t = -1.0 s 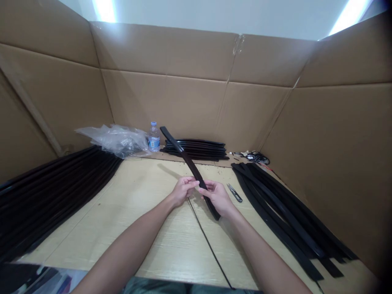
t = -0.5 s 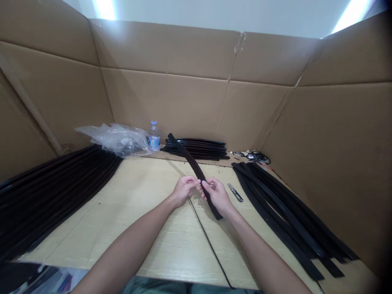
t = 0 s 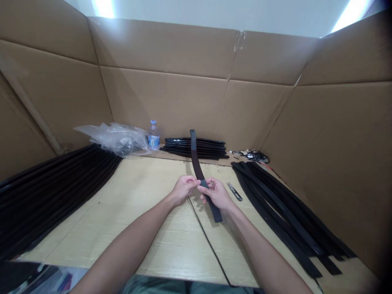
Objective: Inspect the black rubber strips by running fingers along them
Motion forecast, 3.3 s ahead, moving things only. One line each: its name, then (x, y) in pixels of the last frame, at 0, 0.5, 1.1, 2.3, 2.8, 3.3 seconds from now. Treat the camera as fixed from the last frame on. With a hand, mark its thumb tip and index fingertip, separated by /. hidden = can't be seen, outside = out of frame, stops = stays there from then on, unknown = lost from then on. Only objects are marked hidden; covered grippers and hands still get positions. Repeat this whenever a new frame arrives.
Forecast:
long curved black strip: (198, 173) (192, 168) (196, 173) (198, 170) stops
right hand: (200, 187)/(203, 185) (199, 187)/(200, 180) (200, 185)/(200, 178) (206, 178)/(204, 184) stops

